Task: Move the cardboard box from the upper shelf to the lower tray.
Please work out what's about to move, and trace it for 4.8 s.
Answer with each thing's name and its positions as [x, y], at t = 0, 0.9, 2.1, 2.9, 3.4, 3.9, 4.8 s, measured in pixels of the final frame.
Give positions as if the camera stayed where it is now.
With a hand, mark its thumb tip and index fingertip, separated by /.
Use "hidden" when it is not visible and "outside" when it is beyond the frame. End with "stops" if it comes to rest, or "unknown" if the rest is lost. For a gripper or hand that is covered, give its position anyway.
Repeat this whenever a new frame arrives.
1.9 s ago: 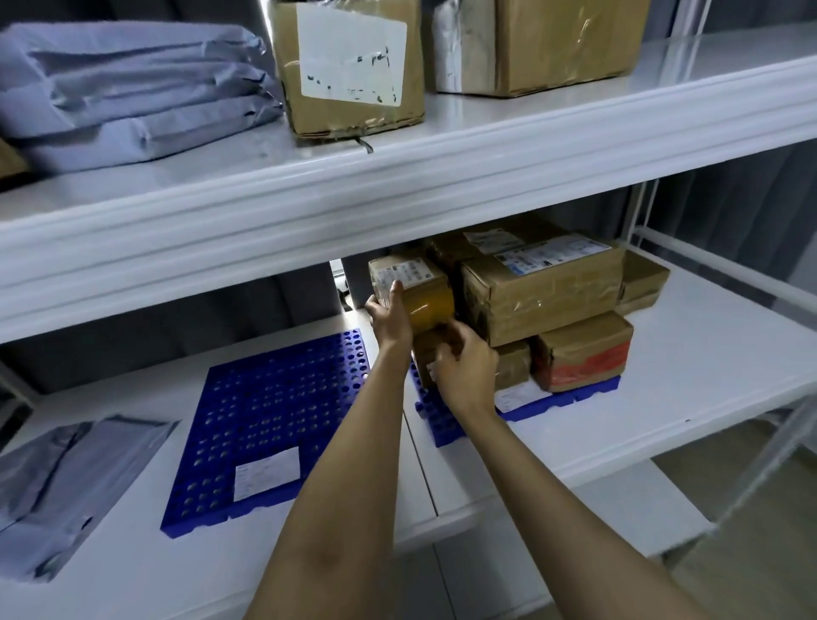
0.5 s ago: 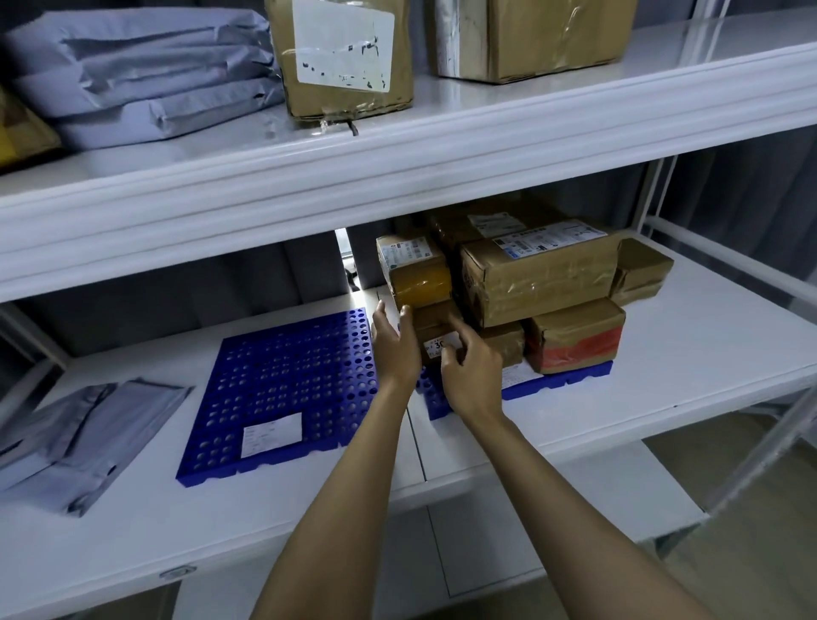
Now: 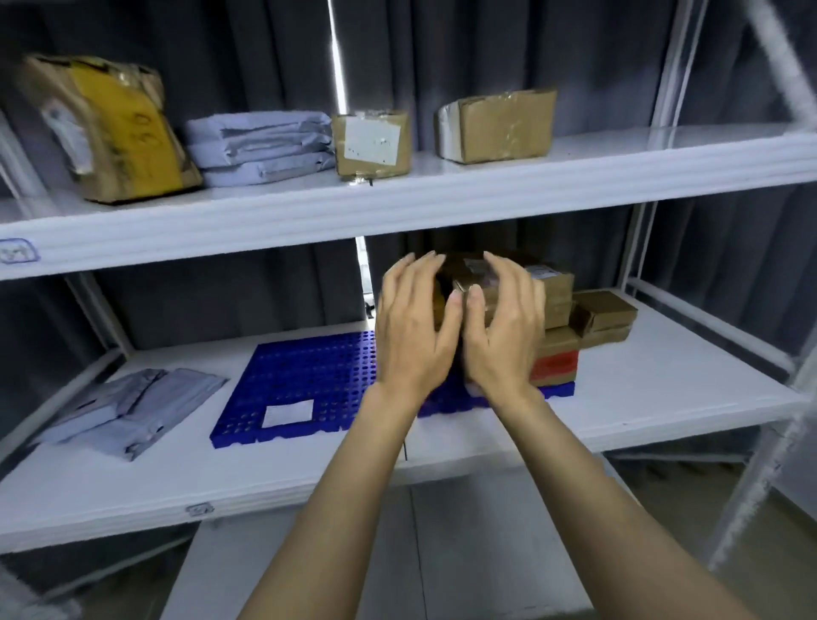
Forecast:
wide cardboard box marked 5-1: [498, 127] [478, 126] [611, 214] [654, 337] [607, 337] [548, 313] [498, 256]
left hand: [452, 288]/[443, 258] [408, 130]/[384, 101] [634, 196]/[538, 144] [592, 294]/[561, 289] [541, 292]/[531, 300] [473, 294]/[459, 291] [461, 302]/[436, 266]
right hand: [477, 285]/[485, 256] [457, 131]/[514, 92] [564, 308]/[684, 278] [765, 374]/[771, 358] [743, 335]/[700, 326] [654, 294]/[626, 289] [575, 224]/[564, 240]

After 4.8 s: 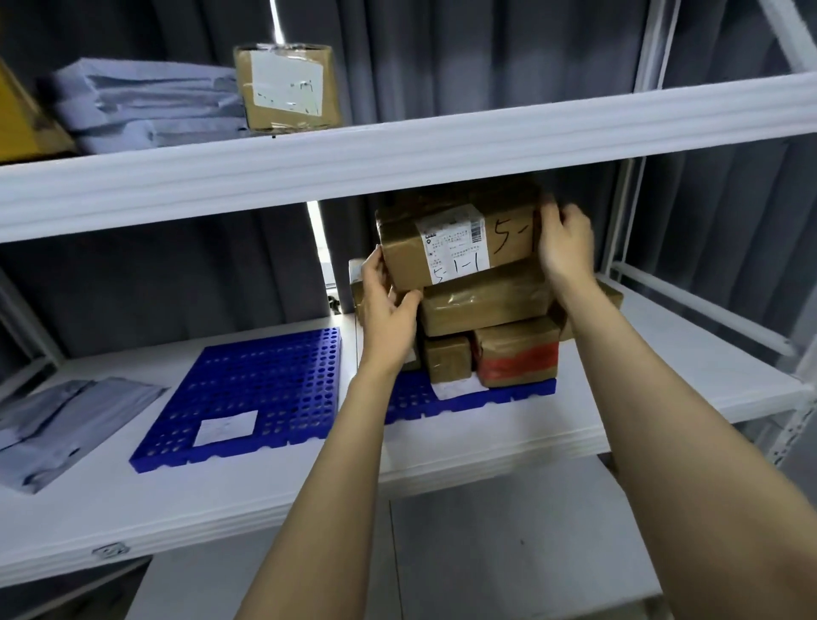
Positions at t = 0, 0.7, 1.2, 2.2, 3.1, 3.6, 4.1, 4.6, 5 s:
wide cardboard box marked 5-1: [460, 238] [453, 223] stops
long narrow cardboard box with white labels: [288, 87] [288, 87] [288, 87] [288, 87] [288, 87] [302, 56] [273, 29] [273, 62] [336, 195]
left hand: [415, 293]/[385, 250] [414, 244]/[397, 217] [413, 246]/[402, 223] [465, 288]/[444, 244] [345, 62]/[271, 25] [336, 29]/[273, 36] [278, 49]/[215, 15] [212, 159]/[205, 137] [280, 314]/[242, 242]
right hand: [548, 195]/[536, 216] [515, 194]/[516, 205] [517, 204]/[520, 212] [513, 273]/[519, 251] [343, 53]/[345, 14] [339, 11]/[349, 30] outside/[326, 16] [316, 195]/[322, 143] [311, 302]/[356, 277]

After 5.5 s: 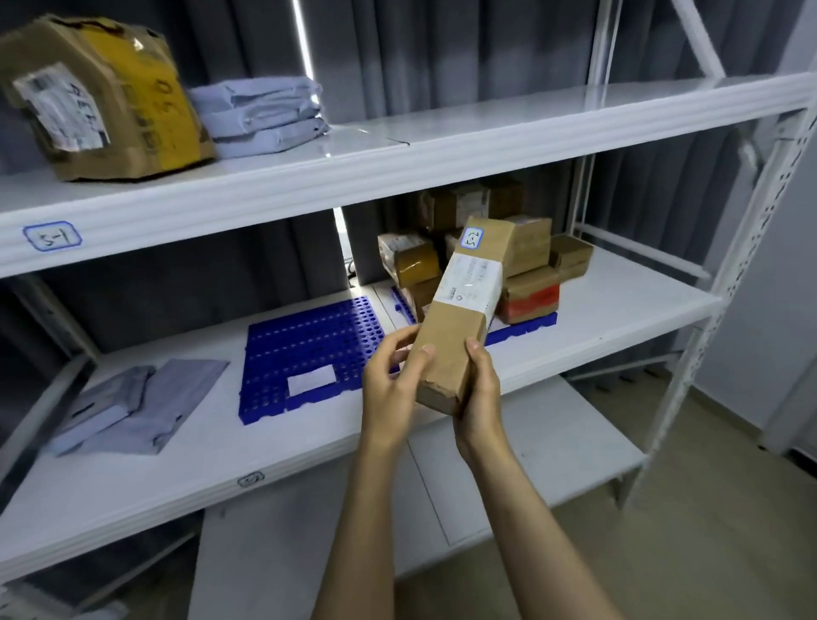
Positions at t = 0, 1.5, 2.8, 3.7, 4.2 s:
long narrow cardboard box with white labels: [463, 311] [432, 291] [433, 278] [410, 270] [416, 247]
left hand: [432, 341]/[424, 322] [452, 336]/[416, 307] [464, 310]/[418, 309] [427, 304]/[400, 303] [404, 266]/[395, 267]
right hand: [461, 334]/[448, 328] [470, 320]/[455, 311] [461, 320]/[458, 310] [448, 306]/[445, 288] [446, 262]/[437, 259]

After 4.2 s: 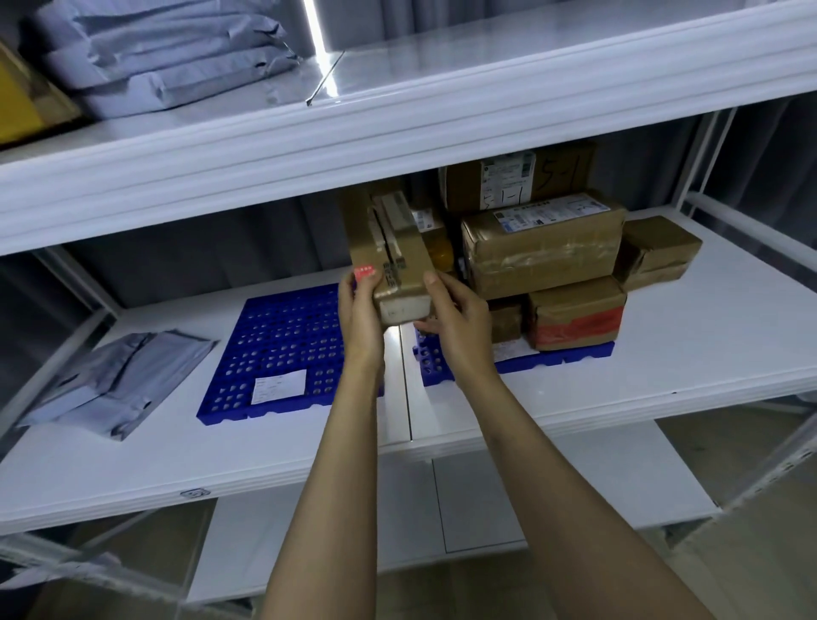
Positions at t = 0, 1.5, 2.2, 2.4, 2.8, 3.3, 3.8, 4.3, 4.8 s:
long narrow cardboard box with white labels: [389, 252] [426, 222] [422, 219] [422, 220] [427, 219] [423, 219] stops
left hand: [376, 274]/[372, 269] [401, 206]/[406, 211] [395, 212]/[389, 225] [398, 224]/[391, 236] [403, 212]/[396, 226] [396, 225]/[389, 237] [428, 292]/[408, 277] [517, 324]/[497, 276] [629, 314]/[609, 273]
right hand: [428, 279]/[422, 268] [458, 285]/[446, 271] [458, 283]/[447, 269] [459, 284]/[448, 268] [474, 290]/[462, 274] [472, 299]/[461, 284] [485, 309]/[481, 288] [562, 340]/[583, 304] [683, 305]/[729, 284]

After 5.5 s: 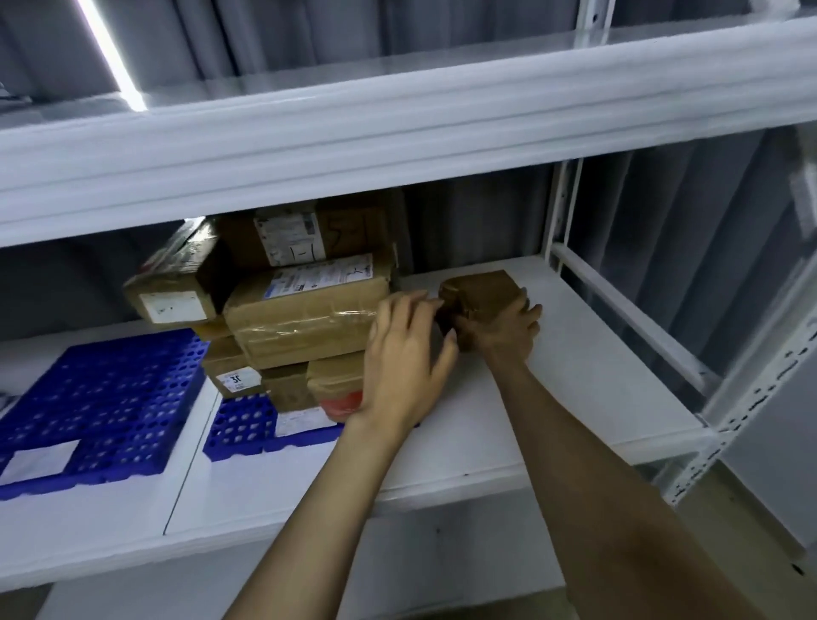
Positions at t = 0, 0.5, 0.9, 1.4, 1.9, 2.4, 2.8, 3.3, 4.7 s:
small taped cardboard box with shipping label: [483, 302] [485, 310] [514, 346] [359, 452] [61, 581] outside outside outside outside
left hand: [448, 330]/[435, 307] [433, 338]/[422, 315] [453, 364]/[427, 328] [365, 497]/[313, 400] [28, 592]/[47, 532] outside outside outside outside
right hand: [448, 315]/[528, 290] [459, 325]/[531, 299] [491, 367]/[571, 355] [322, 518]/[461, 463] outside/[168, 573] outside/[89, 552] outside/[93, 540] outside/[47, 566] outside/[15, 587]

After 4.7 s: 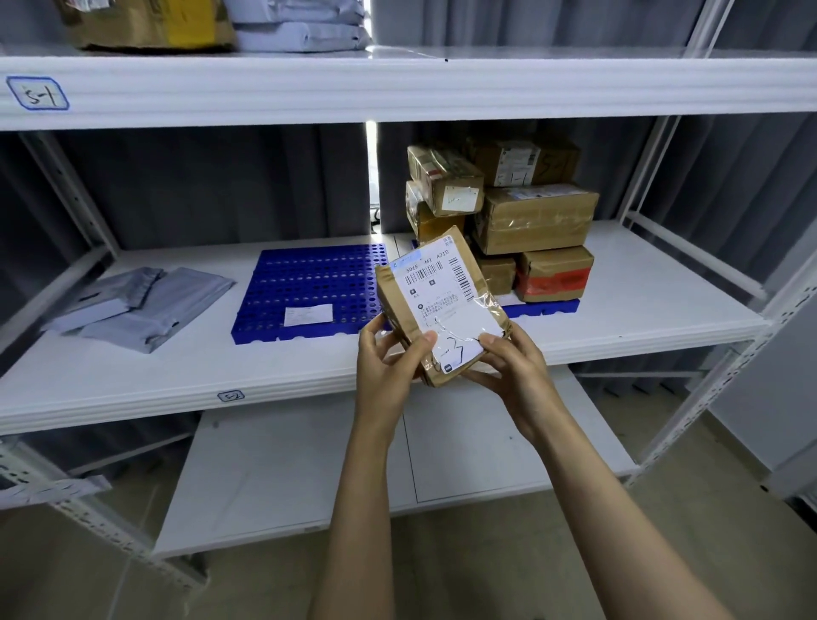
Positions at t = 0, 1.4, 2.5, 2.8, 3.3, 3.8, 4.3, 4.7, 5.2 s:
small taped cardboard box with shipping label: [442, 306] [594, 229] [602, 156] [574, 158] [556, 165] [568, 166] stops
left hand: [429, 332]/[395, 310] [553, 194]/[560, 209] [588, 162]/[569, 151] [556, 160]/[537, 155] [544, 173]/[520, 151] [552, 191]/[531, 156] [552, 207]/[541, 159] [513, 122]/[494, 60] [276, 2]/outside
right hand: [476, 336]/[474, 317] [648, 222]/[642, 222] [642, 139]/[632, 152] [611, 154]/[603, 161] [593, 169]/[592, 167] [598, 187]/[616, 160] [577, 204]/[580, 166] [536, 112]/[540, 57] outside

